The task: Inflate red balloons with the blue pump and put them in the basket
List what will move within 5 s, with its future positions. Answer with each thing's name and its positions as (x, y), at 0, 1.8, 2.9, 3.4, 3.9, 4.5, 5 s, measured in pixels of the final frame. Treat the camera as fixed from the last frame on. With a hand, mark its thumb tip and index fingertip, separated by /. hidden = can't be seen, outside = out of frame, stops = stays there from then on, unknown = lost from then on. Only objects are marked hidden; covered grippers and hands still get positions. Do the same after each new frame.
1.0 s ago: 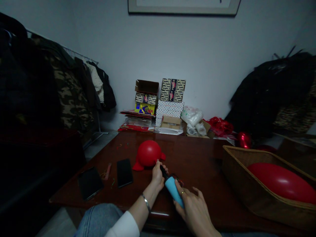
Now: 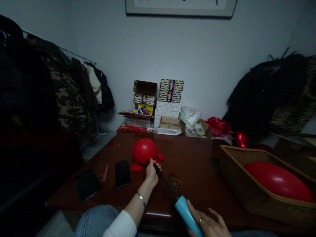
blue hand pump: hidden (181, 204) (174, 194) (176, 196) (178, 198) (172, 192) (176, 196)
left hand: (152, 157)/(155, 162) (153, 158)/(156, 164) (158, 159)/(160, 166) (154, 158)/(158, 164) (156, 159)/(160, 166) (157, 159)/(159, 166) (153, 157)/(155, 164)

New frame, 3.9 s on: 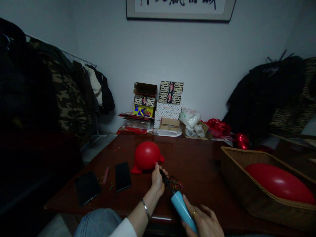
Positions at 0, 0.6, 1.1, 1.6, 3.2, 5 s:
blue hand pump: (179, 201) (173, 195) (177, 199) (181, 204) (179, 203) (178, 199)
right hand: (189, 222)/(182, 199) (181, 210)/(176, 190) unknown

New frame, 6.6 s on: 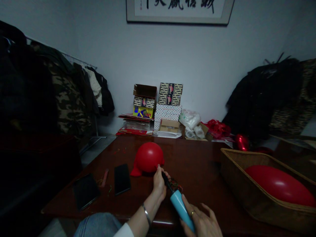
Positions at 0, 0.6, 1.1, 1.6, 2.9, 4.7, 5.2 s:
blue hand pump: (178, 201) (173, 197) (175, 200) (177, 203) (181, 204) (180, 204) (173, 196)
left hand: (160, 164)/(163, 171) (158, 162)/(160, 170) (155, 161)/(158, 169) (156, 162)/(159, 169) (157, 161)/(159, 166) (156, 163)/(157, 167) (159, 164)/(161, 170)
right hand: (188, 220)/(182, 197) (181, 213)/(176, 191) unknown

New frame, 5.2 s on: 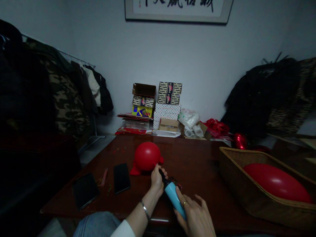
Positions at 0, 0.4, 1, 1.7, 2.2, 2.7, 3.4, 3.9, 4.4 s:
blue hand pump: (173, 194) hidden hidden (173, 195) (176, 198) (179, 202) (174, 196) (176, 198) (178, 201)
left hand: (159, 163)/(160, 169) (156, 161)/(157, 167) (156, 161)/(157, 166) (159, 163)/(160, 168) (154, 161)/(155, 167) (157, 163)/(158, 168) (160, 164)/(161, 169) (154, 160)/(154, 165) (156, 161)/(157, 166)

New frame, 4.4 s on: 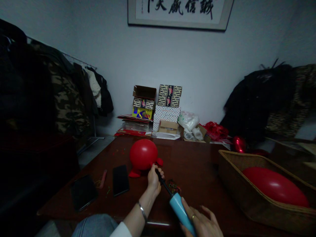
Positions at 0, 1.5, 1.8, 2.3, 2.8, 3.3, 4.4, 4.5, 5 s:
round red balloon: (144, 155) (142, 156) (143, 156) (147, 157) (149, 158) (147, 158) (149, 157) (149, 157) (164, 159)
blue hand pump: (177, 203) hidden (178, 206) (172, 198) (173, 200) (192, 209) (207, 185) (207, 185) (212, 188)
left hand: (155, 163)/(156, 168) (152, 162)/(153, 167) (154, 163)/(155, 168) (159, 167)/(160, 173) (159, 166)/(160, 172) (155, 167)/(156, 170) (159, 169)/(159, 176) (159, 169)/(159, 176) (166, 167)/(165, 175)

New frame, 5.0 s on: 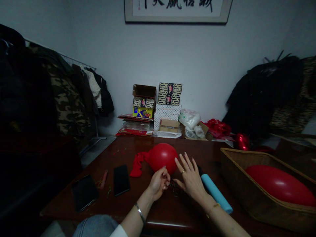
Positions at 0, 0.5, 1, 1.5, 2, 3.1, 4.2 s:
round red balloon: (163, 159) (185, 165) (175, 171) (162, 185) (163, 179) (158, 176) (156, 179)
left hand: (166, 167)/(164, 175) (170, 173)/(167, 183) (163, 166)/(166, 162) (164, 166)/(166, 166) (162, 164)/(163, 164) (157, 170)/(161, 166) (156, 170)/(159, 170)
right hand: (178, 176)/(176, 159) (171, 176)/(170, 162) (166, 173)/(169, 157) (163, 178)/(173, 155) (164, 176)/(171, 160) (165, 187)/(167, 161) (183, 183)/(181, 177)

